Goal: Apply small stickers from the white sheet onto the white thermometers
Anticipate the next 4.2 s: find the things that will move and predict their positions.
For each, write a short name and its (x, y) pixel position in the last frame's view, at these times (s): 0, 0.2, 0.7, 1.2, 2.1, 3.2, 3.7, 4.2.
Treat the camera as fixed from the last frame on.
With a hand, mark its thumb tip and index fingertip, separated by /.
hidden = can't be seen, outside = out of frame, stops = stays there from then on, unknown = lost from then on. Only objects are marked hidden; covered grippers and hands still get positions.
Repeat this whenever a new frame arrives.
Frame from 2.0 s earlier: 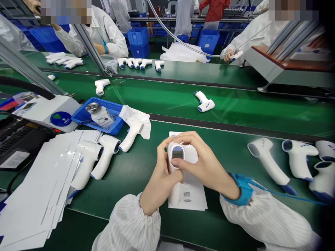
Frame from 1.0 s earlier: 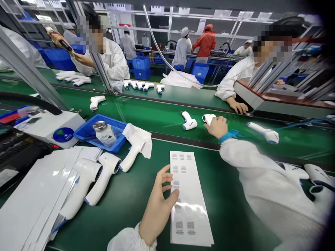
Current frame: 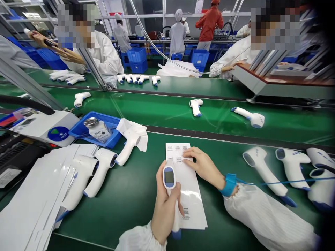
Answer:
white and blue thermometer: (171, 185) (171, 178) (168, 178) (169, 177) stops
left hand: (177, 177)/(163, 165) (177, 170)/(164, 158) (178, 170)/(166, 157) (178, 170)/(166, 157) (180, 173)/(170, 155) (177, 173)/(170, 156) (173, 170)/(170, 156) unknown
right hand: (185, 159)/(183, 158) (182, 158)/(179, 159) (182, 154)/(180, 155) (179, 156)/(178, 158) (176, 164)/(177, 166) stops

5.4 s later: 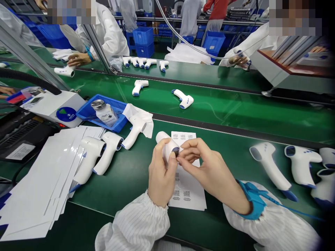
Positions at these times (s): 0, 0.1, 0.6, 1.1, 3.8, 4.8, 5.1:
white and blue thermometer: (169, 148) (169, 148) (175, 163) (173, 149) (166, 91) stops
white and blue thermometer: hidden hidden (282, 100) (282, 100) (165, 147) (181, 162) (184, 163)
left hand: (171, 152)/(170, 141) (170, 151)/(169, 141) (184, 175)/(175, 142) (188, 171)/(166, 132) (172, 142)/(160, 128) (189, 158)/(177, 142) (191, 162)/(179, 144)
right hand: (178, 158)/(181, 152) (178, 158)/(182, 149) (176, 151)/(176, 146) (168, 166)/(162, 153) (181, 144)/(178, 145) (188, 158)/(190, 161) (188, 153)/(189, 156)

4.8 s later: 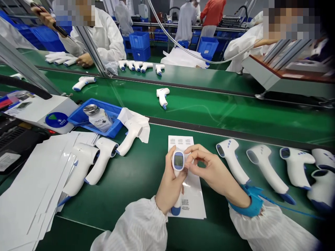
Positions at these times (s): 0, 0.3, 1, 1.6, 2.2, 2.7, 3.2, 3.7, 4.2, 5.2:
white and blue thermometer: (231, 158) (231, 158) (231, 158) (231, 158) (231, 158) (231, 158) (231, 158) (188, 170) (177, 165) (178, 163)
white and blue thermometer: (178, 170) (181, 172) (181, 170) (181, 170) (182, 170) (173, 162) (187, 98) stops
left hand: (187, 165)/(175, 147) (188, 169)/(176, 149) (188, 170)/(177, 150) (181, 167)/(174, 151) unknown
right hand: (186, 165)/(188, 168) (185, 160)/(186, 162) (184, 158)/(185, 161) (183, 157)/(185, 160) (177, 163)/(180, 156) (175, 178)/(176, 171) (201, 137)/(205, 127) (193, 187)/(187, 172) (194, 144)/(193, 143) (189, 137)/(189, 139)

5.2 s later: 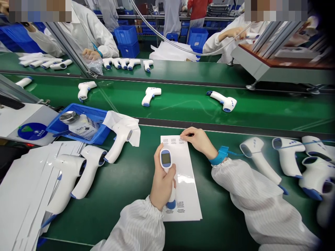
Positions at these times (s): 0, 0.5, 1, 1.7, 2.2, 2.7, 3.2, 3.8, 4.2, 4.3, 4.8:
white and blue thermometer: (167, 169) (166, 169) (166, 168) (164, 168) (163, 169) (164, 169) (163, 171) (146, 163) (149, 175) (149, 177) (142, 171)
left hand: (175, 161)/(162, 145) (176, 161)/(164, 144) (177, 165)/(165, 144) (176, 166)/(166, 144) (173, 162)/(166, 145) (171, 161)/(166, 145) (168, 155)/(168, 146) (163, 159)/(160, 147) (159, 155)/(157, 146) (165, 160)/(159, 145) (174, 176)/(157, 145)
right hand: (181, 136)/(181, 138) (182, 179)/(183, 181) (172, 153)/(172, 155) (171, 154)/(171, 156) (171, 153)/(170, 156) (174, 153)/(171, 155) (171, 152)/(171, 153) (168, 162)/(174, 166) (169, 158)/(172, 151) (168, 156)/(170, 146) (157, 166)/(159, 148)

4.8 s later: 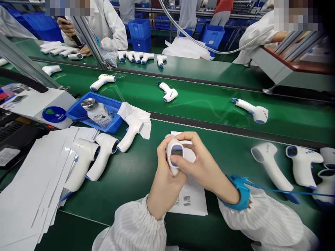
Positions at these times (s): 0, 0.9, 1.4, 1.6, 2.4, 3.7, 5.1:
white and blue thermometer: (175, 155) (196, 80) stops
white and blue thermometer: (168, 91) (153, 85) (229, 150) (249, 155) stops
white and blue thermometer: (253, 111) (253, 111) (253, 111) (253, 111) (153, 155) (185, 173) (187, 175)
left hand: (187, 169)/(172, 138) (159, 142)/(157, 136) (145, 136)/(139, 129) (155, 139)/(150, 132) (169, 152)/(152, 133) (194, 174)/(181, 151) (185, 174)/(178, 153)
right hand: (173, 157)/(175, 140) (151, 90)/(162, 83) (243, 143)/(231, 136) (236, 115)/(241, 110) (181, 158)/(178, 156) (189, 163)/(191, 167) (189, 161)/(191, 164)

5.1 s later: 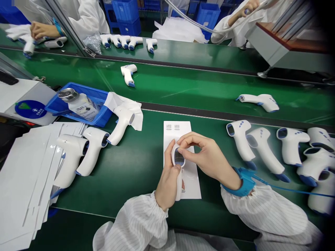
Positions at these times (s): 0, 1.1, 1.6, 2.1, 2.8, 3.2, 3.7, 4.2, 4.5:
white and blue thermometer: (178, 162) (178, 162) (176, 163) (167, 151) (173, 174) (161, 140) (148, 65) stops
white and blue thermometer: (260, 102) (260, 102) (260, 102) (260, 102) (260, 102) (260, 102) (197, 93) (157, 149) (155, 155)
left hand: (177, 162)/(171, 143) (176, 162)/(171, 142) (173, 149)/(175, 142) (173, 155)/(170, 141) (185, 178)/(175, 141) (181, 165)/(153, 126) (152, 145)/(147, 135) (167, 151)/(154, 126) (165, 149)/(152, 132)
right hand: (180, 149)/(182, 152) (182, 150)/(183, 153) (183, 144)/(182, 147) (180, 158)/(185, 162) (178, 145)/(175, 147) (165, 148)/(162, 137) (194, 95)/(207, 84) (173, 152)/(167, 131) (176, 166)/(170, 166)

